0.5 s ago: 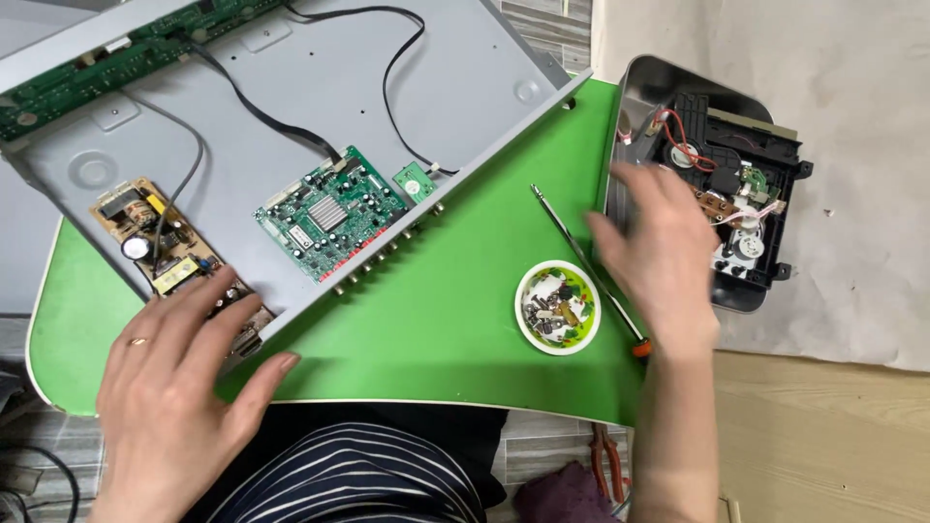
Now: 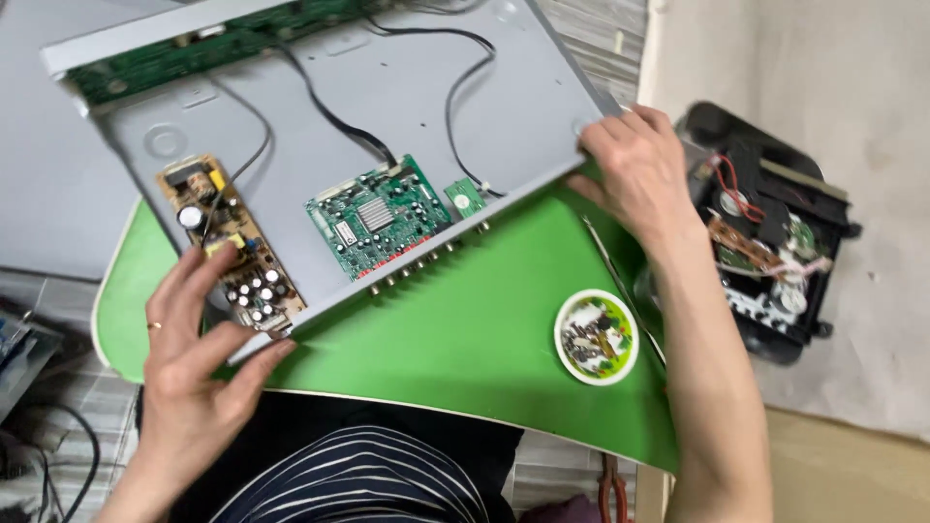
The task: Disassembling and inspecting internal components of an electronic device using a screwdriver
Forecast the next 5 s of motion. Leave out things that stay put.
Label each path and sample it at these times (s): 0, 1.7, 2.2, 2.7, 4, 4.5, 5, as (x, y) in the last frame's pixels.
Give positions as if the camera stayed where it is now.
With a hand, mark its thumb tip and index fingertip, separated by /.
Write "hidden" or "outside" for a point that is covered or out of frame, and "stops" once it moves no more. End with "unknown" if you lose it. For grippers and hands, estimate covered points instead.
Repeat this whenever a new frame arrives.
open grey DVD player chassis: (331, 145) (318, 143) (309, 145) (295, 148) (373, 186) (384, 189) (384, 189)
small white and green bowl of screws: (596, 337) (590, 317) (644, 356) (665, 357) stops
black disc drive mechanism: (773, 244) (773, 244) (773, 244) (773, 244) (773, 244) (773, 244) (780, 210)
left hand: (289, 348)/(270, 335) outside/(10, 131) unknown
right hand: (579, 176)/(590, 140) (547, 337)/(598, 260) (599, 360)/(599, 322) (519, 292)/(564, 232) (543, 349)/(573, 335) (781, 329)/(816, 317) (773, 214)/(787, 180)

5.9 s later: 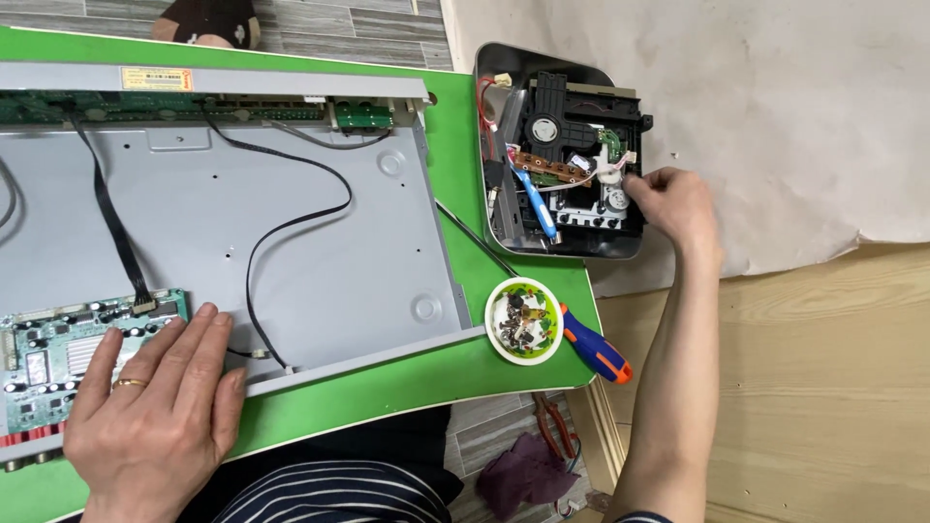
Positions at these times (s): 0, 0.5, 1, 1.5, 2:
black disc drive mechanism: (584, 157) (585, 153) (575, 158) (579, 141) (612, 115)
left hand: (230, 357)/(220, 322) (233, 361)/(223, 322) (251, 363)/(234, 315) (252, 364)/(239, 317) (275, 404)/(254, 334)
right hand: (633, 186)/(643, 195) (617, 195)/(648, 190) (613, 206)/(648, 191) (637, 164)/(636, 171) (676, 126)/(682, 124)

